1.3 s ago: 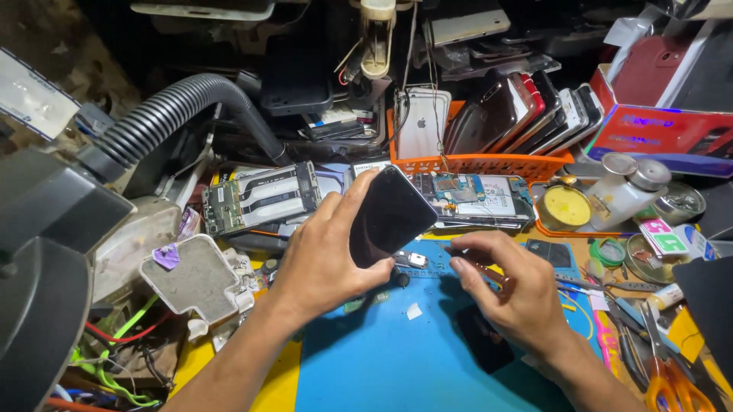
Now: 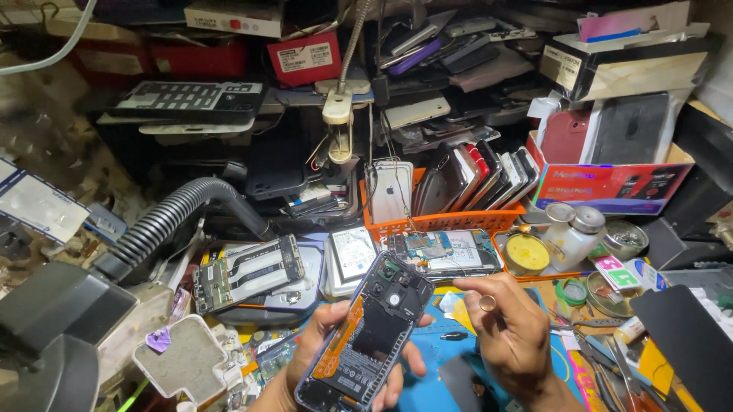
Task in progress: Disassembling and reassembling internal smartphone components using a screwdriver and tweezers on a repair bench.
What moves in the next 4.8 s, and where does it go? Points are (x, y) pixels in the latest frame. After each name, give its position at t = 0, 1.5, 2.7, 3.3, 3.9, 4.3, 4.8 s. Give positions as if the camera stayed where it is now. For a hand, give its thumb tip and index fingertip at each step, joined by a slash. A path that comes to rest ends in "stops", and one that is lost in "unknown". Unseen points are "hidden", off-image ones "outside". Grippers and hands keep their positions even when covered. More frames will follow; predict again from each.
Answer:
smartphone with back cover removed: (366, 338) (342, 305) (326, 290) (324, 286) (331, 289) (386, 365) (387, 370)
copper-handled precision screwdriver: (487, 304) (478, 300) (460, 307) (430, 340) (427, 341) (501, 282) (492, 284)
left hand: (350, 305)/(431, 321) (322, 272)/(386, 278) (296, 266)/(356, 259) (297, 265)/(351, 258) (304, 266)/(360, 264) (384, 325)/(432, 365) (389, 329)/(429, 407)
right hand: (474, 298)/(457, 286) (464, 293)/(477, 286) (450, 317)/(458, 275) (429, 346)/(431, 303) (423, 354)/(430, 310) (506, 279)/(523, 247) (496, 281)/(510, 248)

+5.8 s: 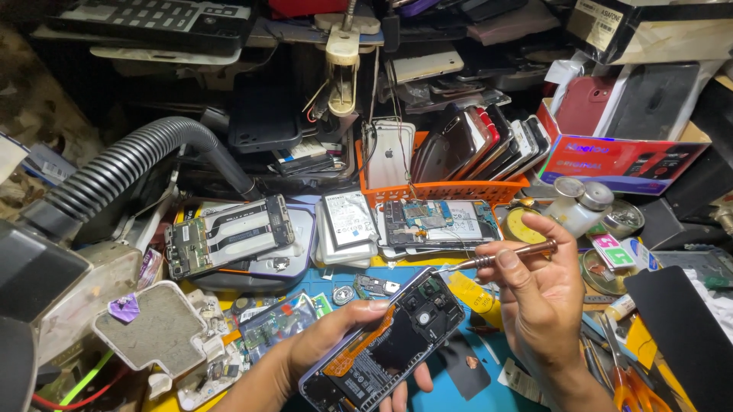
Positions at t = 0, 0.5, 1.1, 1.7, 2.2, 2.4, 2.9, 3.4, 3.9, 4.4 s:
smartphone with back cover removed: (384, 346) (383, 344) (379, 326) (387, 323) (387, 319) (391, 313) (395, 314) (395, 314) (392, 342) (393, 349)
copper-handled precision screwdriver: (502, 256) (507, 259) (475, 274) (477, 275) (474, 273) (477, 276) (484, 290) (483, 289) (512, 274) (494, 282)
left hand: (388, 300)/(426, 383) (389, 306)/(422, 374) (395, 299)/(401, 338) (403, 317)/(405, 283) (402, 317)/(404, 276) (409, 325)/(403, 267) (412, 332)/(400, 263) (412, 334)/(404, 264) (390, 304)/(428, 382) (399, 315)/(427, 382)
right hand: (506, 253)/(525, 220) (505, 259)/(534, 229) (468, 289)/(484, 287) (472, 286)/(489, 274) (471, 285)/(483, 271) (493, 275)/(487, 251) (462, 292)/(474, 278) (467, 297)/(469, 280) (465, 281)/(461, 261) (453, 296)/(452, 292)

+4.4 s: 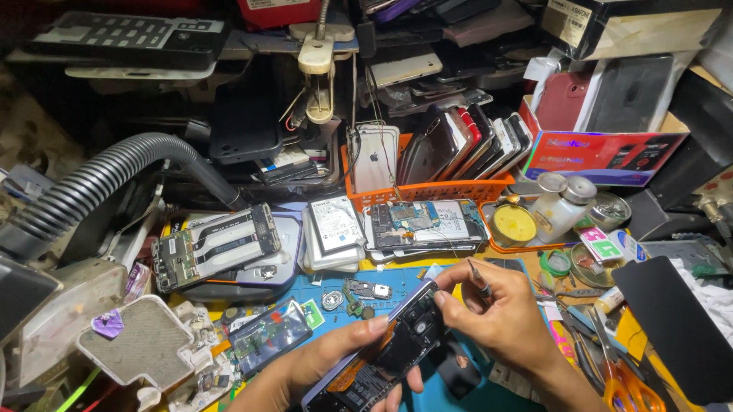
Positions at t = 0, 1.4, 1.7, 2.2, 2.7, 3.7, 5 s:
smartphone with back cover removed: (380, 353) (383, 343) (386, 350) (379, 325) (372, 328) (379, 409) (391, 407)
copper-handled precision screwdriver: (480, 282) (484, 275) (468, 293) (460, 277) (464, 279) hidden (515, 300)
left hand: (385, 318)/(415, 385) (390, 343)/(421, 340) (398, 358)/(428, 358) (369, 296)/(419, 318) (379, 320)/(405, 312) (396, 393)/(412, 356) (374, 300)/(370, 300)
right hand: (440, 296)/(439, 292) (446, 279)/(443, 267) (425, 302)/(429, 292) (438, 278)/(430, 259) (443, 276)/(431, 247) outside/(442, 351) (518, 315)/(519, 301)

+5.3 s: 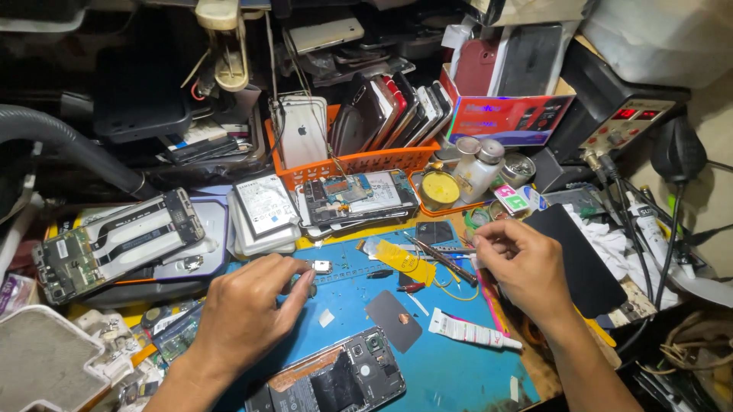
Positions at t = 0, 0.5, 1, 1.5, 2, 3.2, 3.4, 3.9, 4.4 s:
copper-handled precision screwdriver: (467, 250) (478, 240) (443, 252) (438, 233) (434, 232) (391, 314) (392, 316) (393, 277) (357, 244)
left hand: (308, 275)/(306, 276) (308, 276)/(305, 276) (308, 273)/(302, 274) (313, 276)/(304, 278) (319, 279)/(305, 288) (354, 309)/(342, 307) (354, 310)/(341, 309) (339, 295)/(322, 299) (298, 281)/(290, 259)
right hand: (479, 242)/(475, 240) (486, 250)/(475, 242) (445, 259)/(432, 245) (433, 239)/(430, 226) (429, 235)/(424, 223) (393, 329)/(378, 308) (391, 332)/(377, 308) (384, 282)/(380, 270) (343, 262)/(337, 241)

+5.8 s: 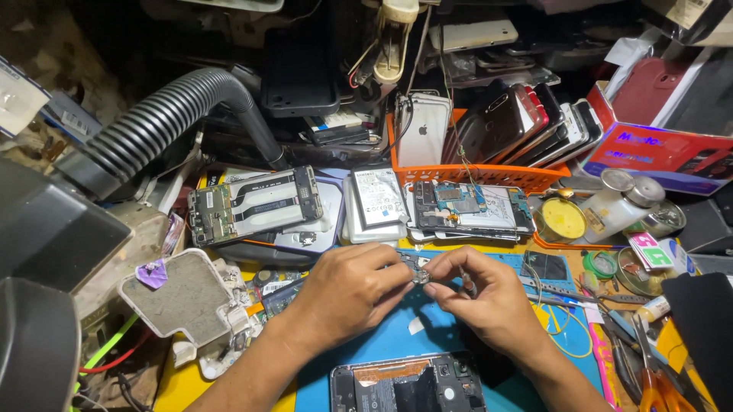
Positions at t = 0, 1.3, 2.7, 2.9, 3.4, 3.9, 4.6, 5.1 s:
left hand: (412, 285)/(400, 284) (415, 281)/(420, 276) (414, 285)/(410, 284) (417, 283)/(410, 283) (415, 273)/(413, 270) (415, 287)/(415, 277) (413, 286)/(415, 276) (416, 284)/(414, 270)
right hand: (429, 291)/(438, 281) (429, 290)/(432, 278) (432, 283)/(437, 270) (434, 284)/(436, 270) (436, 277)/(434, 269) (429, 282)/(426, 277) stops

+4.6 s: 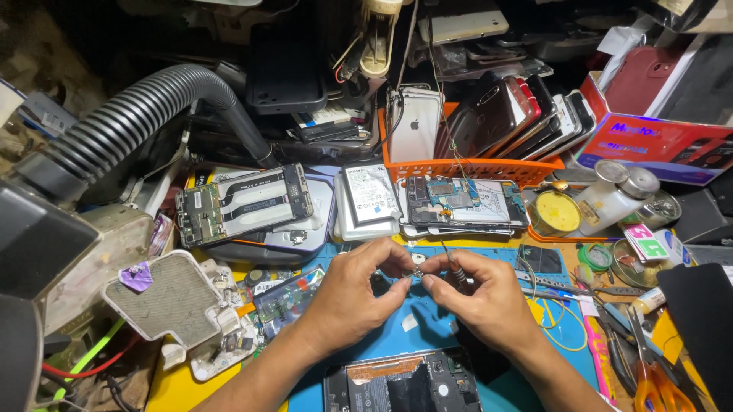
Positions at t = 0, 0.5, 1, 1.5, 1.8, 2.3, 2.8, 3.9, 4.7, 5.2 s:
copper-handled precision screwdriver: (457, 272) (455, 272) (455, 278) (435, 308) (465, 293) (470, 315) (469, 317) (476, 287) (443, 258) (427, 280)
small round metal component: (416, 276) (414, 274) (414, 280) (405, 292) (405, 292) (405, 292) (405, 292) (405, 292) (405, 292) hidden
left hand: (406, 283)/(408, 273) (410, 280)/(407, 266) (408, 283)/(409, 274) (385, 277)/(387, 266) (386, 277)/(384, 263) (399, 285)/(395, 273) (404, 297)/(400, 290) (401, 284)/(395, 284) (358, 282)/(347, 279) (361, 270)/(364, 265)
right hand: (427, 280)/(424, 274) (424, 282)/(424, 275) (425, 282)/(426, 284) (421, 318)/(417, 311) (454, 303)/(454, 289) (462, 325)/(457, 320) (457, 326)/(452, 321) (463, 295)/(451, 283) (460, 266)/(442, 255) (419, 291)/(415, 283)

